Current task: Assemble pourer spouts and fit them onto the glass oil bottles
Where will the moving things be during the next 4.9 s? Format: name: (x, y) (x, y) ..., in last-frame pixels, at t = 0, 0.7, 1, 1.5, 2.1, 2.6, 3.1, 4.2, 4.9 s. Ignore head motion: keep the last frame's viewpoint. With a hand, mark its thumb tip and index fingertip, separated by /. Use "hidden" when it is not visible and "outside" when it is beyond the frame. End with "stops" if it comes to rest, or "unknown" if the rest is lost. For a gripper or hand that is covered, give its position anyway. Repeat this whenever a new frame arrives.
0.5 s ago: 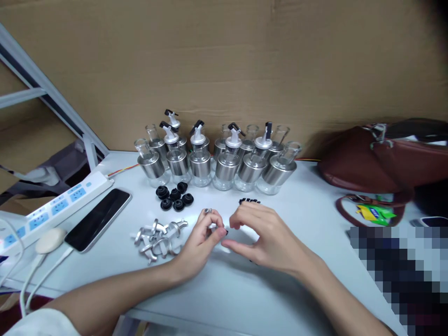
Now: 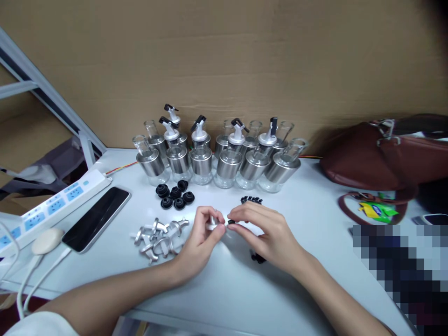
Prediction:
silver pourer spout: (212, 222) (217, 227) (217, 227) (217, 230) (218, 234) (227, 219) (234, 206) (231, 218) (228, 223)
black ribbed rubber stopper: (162, 189) (162, 189) (162, 189) (162, 189) (162, 189) (162, 189) (162, 189) (215, 220) (216, 223)
left hand: (224, 222)/(217, 220) (232, 237)/(221, 219) (231, 235)/(219, 217) (227, 238)/(219, 223) (222, 240)/(222, 228) (202, 215)/(206, 202) (159, 191)/(167, 183) (211, 227)/(213, 216) (210, 230)/(214, 218)
right hand: (232, 225)/(229, 227) (234, 220)/(231, 221) (232, 221)/(231, 223) (230, 225)/(229, 227) (225, 228)/(222, 216) (234, 215)/(235, 212) (239, 211)/(247, 209) (237, 221)/(236, 219) (230, 228)/(232, 231)

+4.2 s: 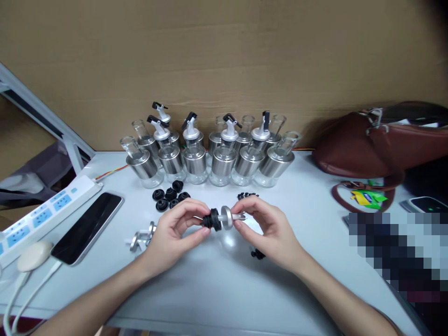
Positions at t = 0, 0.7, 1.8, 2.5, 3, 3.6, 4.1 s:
silver pourer spout: (228, 217) (225, 223) (219, 225) (239, 246) (240, 289) (232, 285) (233, 292)
black ribbed rubber stopper: (212, 220) (213, 224) (210, 229) (232, 257) (238, 318) (233, 320) (233, 329)
left hand: (208, 229)/(209, 218) (207, 231)/(210, 219) (214, 237)/(210, 226) (229, 256)/(238, 248) (229, 310)/(240, 309) (232, 317)/(240, 287) (234, 331)/(242, 299)
right hand: (234, 220)/(233, 218) (227, 228)/(230, 231) (221, 222)/(209, 221) (235, 260)/(225, 231) (241, 305)/(235, 274) (238, 306)/(232, 288) (242, 310)/(236, 298)

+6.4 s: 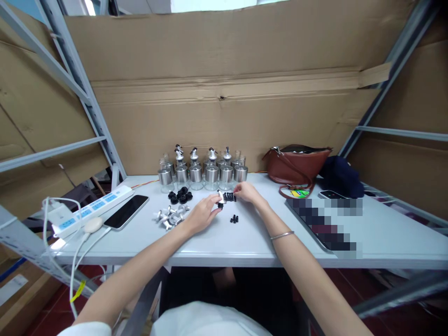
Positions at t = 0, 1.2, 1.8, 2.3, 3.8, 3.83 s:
black ribbed rubber stopper: (221, 205) (220, 205) (221, 206) (219, 205) (213, 198) (213, 199)
black flip lever cap: (234, 197) (223, 190) (221, 191) (222, 192) (220, 189) (220, 189)
left hand: (222, 210)/(224, 200) (223, 211)/(226, 201) (221, 210)/(225, 200) (219, 208)/(224, 199) (221, 194)/(219, 188) (221, 193)/(219, 187)
right hand: (230, 187)/(230, 185) (221, 185)/(219, 183) stops

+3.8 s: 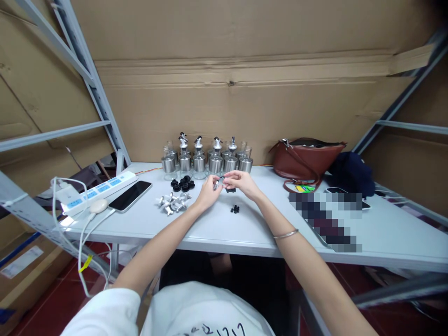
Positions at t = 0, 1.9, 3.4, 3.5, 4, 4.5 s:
black flip lever cap: (222, 179) (218, 180) (217, 179) (217, 179) (212, 177) (219, 177)
left hand: (223, 183)/(221, 177) (220, 178)/(220, 175) (216, 175)/(216, 172) (216, 174)/(216, 172) unknown
right hand: (224, 175)/(221, 175) (220, 182)/(217, 180) (218, 180)/(216, 178) (217, 181)/(215, 179) (214, 181)/(211, 179) (220, 176)/(217, 175)

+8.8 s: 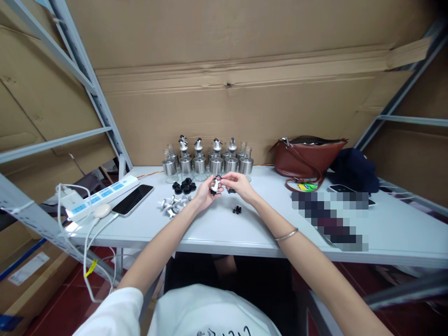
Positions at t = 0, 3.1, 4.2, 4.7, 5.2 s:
right hand: (220, 179)/(218, 177) (218, 181)/(214, 181) (218, 185)/(214, 185) stops

